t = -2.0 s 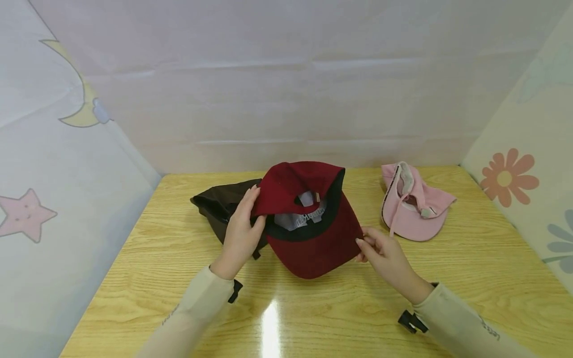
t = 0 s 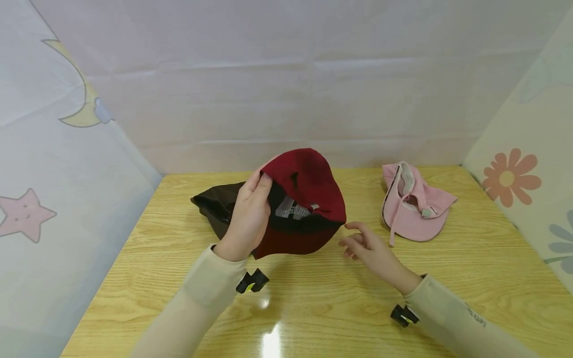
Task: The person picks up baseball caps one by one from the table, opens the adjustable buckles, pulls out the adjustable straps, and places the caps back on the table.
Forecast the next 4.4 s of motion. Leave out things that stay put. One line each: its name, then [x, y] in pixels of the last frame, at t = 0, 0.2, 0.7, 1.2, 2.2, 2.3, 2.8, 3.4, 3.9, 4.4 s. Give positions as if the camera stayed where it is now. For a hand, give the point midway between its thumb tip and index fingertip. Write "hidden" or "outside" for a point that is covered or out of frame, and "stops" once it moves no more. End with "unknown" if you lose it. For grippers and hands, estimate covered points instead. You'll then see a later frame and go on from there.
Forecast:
dark red baseball cap: [300, 202] [301, 202] [302, 206] [303, 208] [312, 220] [315, 219] [329, 213] [331, 214] [331, 215] [329, 220]
right hand: [352, 233] [352, 225] [344, 210] [345, 202] [355, 178] [356, 175] [357, 170] [353, 169] [348, 169] [344, 174]

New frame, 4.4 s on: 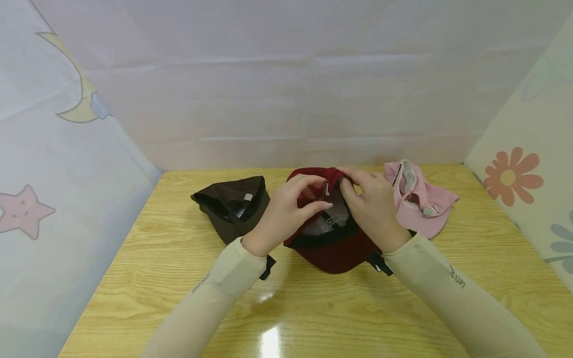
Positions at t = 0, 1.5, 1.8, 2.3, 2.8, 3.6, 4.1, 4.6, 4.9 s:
dark red baseball cap: [332, 220] [333, 225] [333, 227] [334, 229] [333, 228] [328, 231] stops
left hand: [335, 195] [325, 198] [322, 193] [322, 190] [321, 194] stops
right hand: [348, 173] [346, 179] [337, 182] [334, 181] [341, 176] [338, 175] [340, 185] stops

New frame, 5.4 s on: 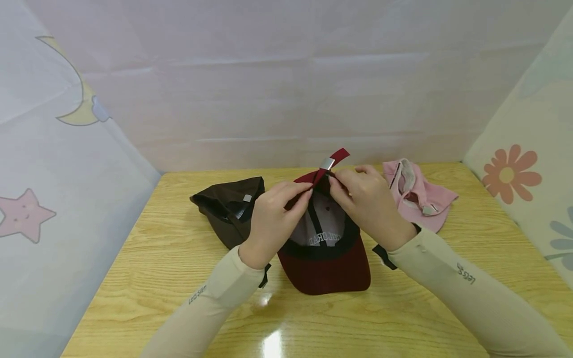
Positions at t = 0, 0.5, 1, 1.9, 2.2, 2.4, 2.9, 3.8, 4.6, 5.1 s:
dark red baseball cap: [323, 233] [325, 233] [326, 232] [327, 234] [327, 234] [327, 234] [327, 232] [327, 227] [328, 223] [325, 220]
left hand: [317, 190] [317, 191] [316, 191] [317, 190] [316, 191] [314, 192] [311, 194] [302, 194] [301, 227] [298, 230]
right hand: [340, 181] [342, 181] [342, 177] [343, 180] [344, 178] [344, 178] [345, 175] [355, 172] stops

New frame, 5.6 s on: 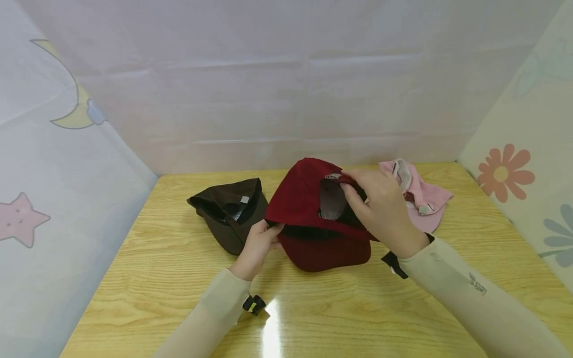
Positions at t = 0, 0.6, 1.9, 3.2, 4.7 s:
dark red baseball cap: [319, 214] [315, 208] [310, 201] [322, 199] [328, 206]
left hand: [292, 223] [288, 218] [284, 213] [285, 217] [286, 220]
right hand: [350, 178] [361, 187] [366, 221] [369, 222] [365, 217]

